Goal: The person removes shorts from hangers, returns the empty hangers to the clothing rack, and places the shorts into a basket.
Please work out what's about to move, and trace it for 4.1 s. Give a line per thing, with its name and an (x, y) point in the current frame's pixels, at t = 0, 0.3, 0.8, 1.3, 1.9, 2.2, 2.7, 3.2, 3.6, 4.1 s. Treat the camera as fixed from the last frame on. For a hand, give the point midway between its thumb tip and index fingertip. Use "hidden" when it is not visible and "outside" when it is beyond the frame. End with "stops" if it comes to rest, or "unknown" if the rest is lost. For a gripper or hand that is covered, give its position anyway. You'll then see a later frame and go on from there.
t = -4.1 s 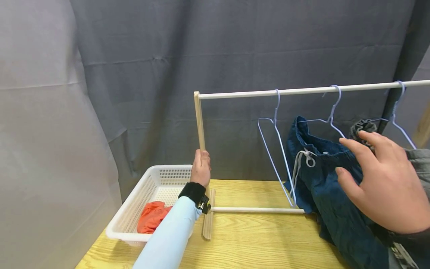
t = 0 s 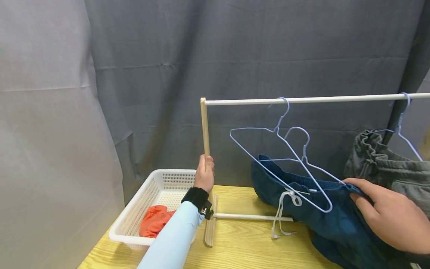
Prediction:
teal drawstring shorts: (329, 214) (324, 219) (314, 222) (302, 229) (294, 229) (294, 229) (291, 228) (291, 229) (287, 234) (282, 237)
light blue wire hanger: (303, 162) (295, 172) (285, 179) (273, 189) (274, 184) (274, 183) (275, 181) (277, 182) (272, 186) (266, 188)
left hand: (218, 158) (218, 158) (218, 158) (217, 158) (211, 156) (206, 162) (222, 181) (225, 191) (229, 197) (235, 197)
right hand: (350, 186) (342, 191) (332, 195) (318, 200) (316, 199) (315, 198) (316, 198) (317, 199) (313, 201) (307, 202)

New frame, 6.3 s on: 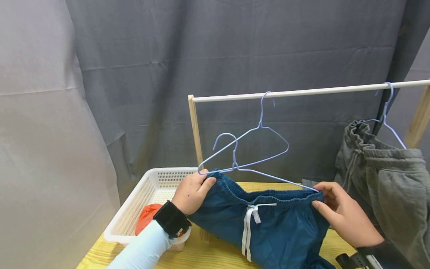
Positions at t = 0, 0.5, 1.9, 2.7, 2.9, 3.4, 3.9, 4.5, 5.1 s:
teal drawstring shorts: (265, 223) (266, 223) (249, 232) (245, 237) (245, 236) (242, 236) (242, 236) (245, 239) (246, 240)
light blue wire hanger: (237, 170) (236, 170) (240, 174) (246, 182) (249, 181) (256, 177) (268, 171) (281, 163) (294, 156)
left hand: (218, 180) (218, 179) (220, 185) (224, 189) (223, 189) (221, 188) (218, 186) (215, 191) (218, 191)
right hand: (316, 193) (316, 191) (312, 190) (312, 198) (317, 199) (328, 198) (342, 192) (357, 186) (371, 182)

